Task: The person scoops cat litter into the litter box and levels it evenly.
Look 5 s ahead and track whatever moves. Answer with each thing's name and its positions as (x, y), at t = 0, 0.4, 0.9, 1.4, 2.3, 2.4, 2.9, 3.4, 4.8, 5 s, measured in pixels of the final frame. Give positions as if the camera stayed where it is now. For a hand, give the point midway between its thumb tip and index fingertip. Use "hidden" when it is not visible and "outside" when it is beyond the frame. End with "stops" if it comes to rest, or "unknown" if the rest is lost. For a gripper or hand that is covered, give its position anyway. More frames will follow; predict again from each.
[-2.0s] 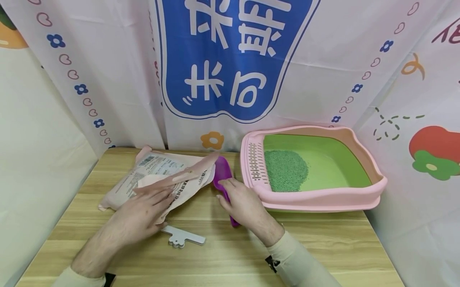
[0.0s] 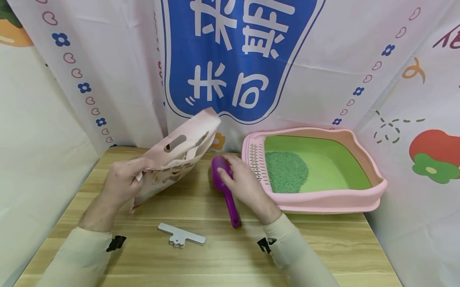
pink cat litter bag: (171, 164) (173, 167) (173, 168) (173, 168) (177, 160) (177, 160) (176, 164) (177, 165) (175, 172) (174, 173)
left hand: (146, 166) (140, 170) (138, 170) (132, 167) (125, 153) (125, 153) (124, 149) (147, 166) (146, 170) (143, 168)
right hand: (214, 161) (214, 146) (207, 142) (212, 147) (217, 150) (217, 150) (216, 150) (216, 150) (199, 167) (200, 165)

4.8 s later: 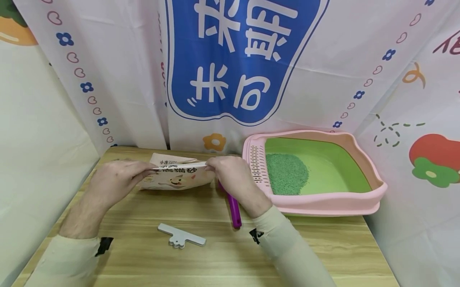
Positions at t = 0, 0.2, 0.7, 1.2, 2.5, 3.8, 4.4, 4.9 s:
left hand: (148, 170) (144, 168) (135, 167) (143, 167) (136, 163) (138, 164) stops
right hand: (200, 168) (201, 166) (200, 164) (204, 165) (208, 163) (183, 204) (174, 229) (170, 244)

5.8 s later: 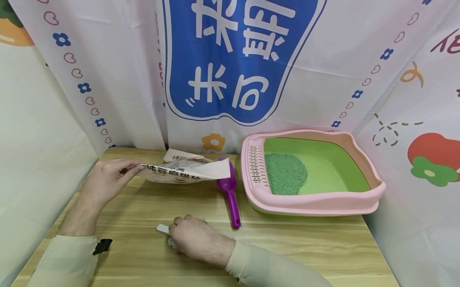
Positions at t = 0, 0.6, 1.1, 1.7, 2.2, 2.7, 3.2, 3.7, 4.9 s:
white bag clip: (179, 236) (179, 233) (178, 227) (175, 219) (170, 204) (174, 181) (180, 172) (178, 173) (170, 179)
left hand: (138, 167) (137, 167) (137, 168) (138, 168) (137, 168) (138, 169) (138, 169) (138, 169) (148, 177)
right hand: (167, 238) (172, 240) (177, 230) (173, 217) (168, 203) (171, 178) (177, 171) (175, 171) (163, 178)

